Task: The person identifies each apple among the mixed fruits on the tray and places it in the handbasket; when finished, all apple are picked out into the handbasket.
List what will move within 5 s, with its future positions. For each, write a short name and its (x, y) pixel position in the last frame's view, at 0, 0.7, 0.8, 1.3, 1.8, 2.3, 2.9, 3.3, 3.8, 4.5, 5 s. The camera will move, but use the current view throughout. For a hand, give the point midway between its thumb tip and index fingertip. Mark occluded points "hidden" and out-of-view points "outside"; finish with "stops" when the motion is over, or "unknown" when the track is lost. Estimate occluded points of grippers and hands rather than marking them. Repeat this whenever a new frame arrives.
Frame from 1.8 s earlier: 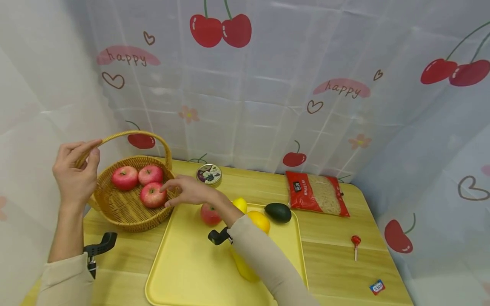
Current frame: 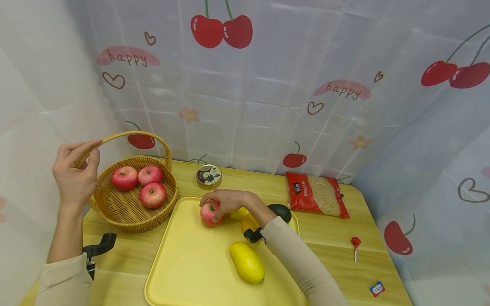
red apple: (211, 213) (211, 214) (212, 214) (211, 214) (210, 215) (209, 215) (206, 213) (205, 210) (204, 207) (197, 209) (193, 213)
right hand: (209, 214) (209, 215) (209, 215) (208, 215) (207, 216) (205, 216) (203, 214) (201, 212) (200, 209) (193, 212) (189, 215)

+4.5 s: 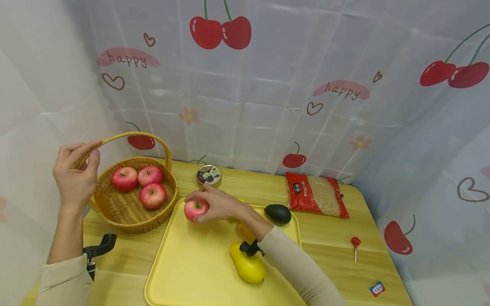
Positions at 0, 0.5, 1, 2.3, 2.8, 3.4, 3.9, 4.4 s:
red apple: (197, 210) (192, 213) (185, 215) (161, 213) (153, 211) (145, 209) (143, 206) (139, 208)
right hand: (192, 213) (188, 215) (181, 217) (156, 215) (148, 213) (138, 210) (136, 206) (132, 208)

